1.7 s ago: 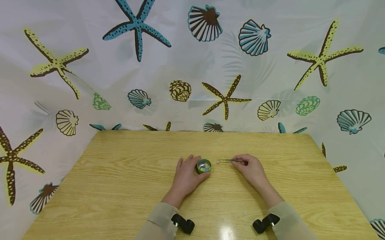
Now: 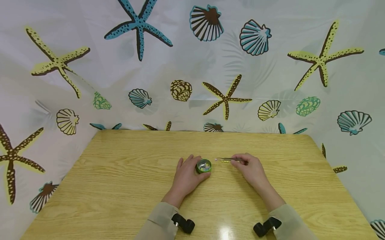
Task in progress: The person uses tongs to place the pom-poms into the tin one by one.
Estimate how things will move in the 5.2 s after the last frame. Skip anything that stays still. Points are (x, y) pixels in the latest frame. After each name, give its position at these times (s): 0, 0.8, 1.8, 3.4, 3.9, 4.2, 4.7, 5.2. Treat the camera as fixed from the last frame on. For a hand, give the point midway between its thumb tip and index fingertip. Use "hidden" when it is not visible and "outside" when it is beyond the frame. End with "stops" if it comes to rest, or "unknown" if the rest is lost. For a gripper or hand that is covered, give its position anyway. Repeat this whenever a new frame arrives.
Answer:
metal tweezers: (230, 159) (224, 160) (229, 159) (242, 159) stops
right hand: (217, 156) (212, 157) (216, 155) (228, 156) stops

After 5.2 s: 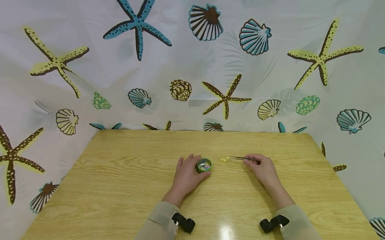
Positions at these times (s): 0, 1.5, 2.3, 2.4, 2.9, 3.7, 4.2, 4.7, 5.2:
metal tweezers: (242, 158) (225, 160) (223, 159) (225, 159) (234, 156) (239, 158) stops
yellow pom-pom: (228, 158) (210, 161) (207, 165) (207, 165) hidden hidden hidden hidden hidden
right hand: (229, 155) (213, 157) (211, 156) (213, 156) (221, 153) (225, 155) stops

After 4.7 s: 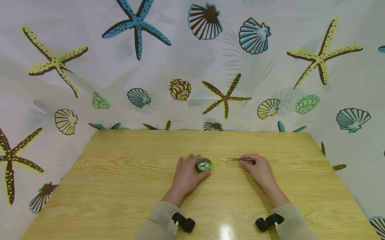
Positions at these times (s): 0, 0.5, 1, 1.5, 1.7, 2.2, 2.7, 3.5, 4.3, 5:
metal tweezers: (239, 159) (239, 159) (239, 158) (237, 158) (233, 158) (225, 159) (220, 159) (228, 155) (235, 156) (237, 157)
yellow pom-pom: (224, 160) (225, 160) (224, 158) (221, 158) (219, 158) (210, 160) (205, 161) hidden hidden hidden
right hand: (225, 156) (226, 156) (226, 155) (223, 154) (221, 154) (213, 155) (208, 156) (215, 153) (222, 153) (223, 154)

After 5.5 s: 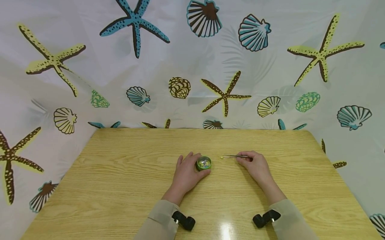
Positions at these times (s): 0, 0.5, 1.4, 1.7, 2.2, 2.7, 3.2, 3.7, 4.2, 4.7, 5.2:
metal tweezers: (236, 156) (236, 156) (233, 155) (230, 156) (221, 157) (220, 158) (223, 155) (233, 152) (245, 151) (251, 150) (252, 151)
yellow pom-pom: (222, 157) (221, 157) (218, 155) (215, 156) (207, 158) (205, 162) hidden hidden hidden hidden hidden
right hand: (223, 153) (223, 154) (220, 152) (217, 153) (210, 154) (208, 155) (211, 153) (220, 151) (230, 148) (237, 147) (238, 149)

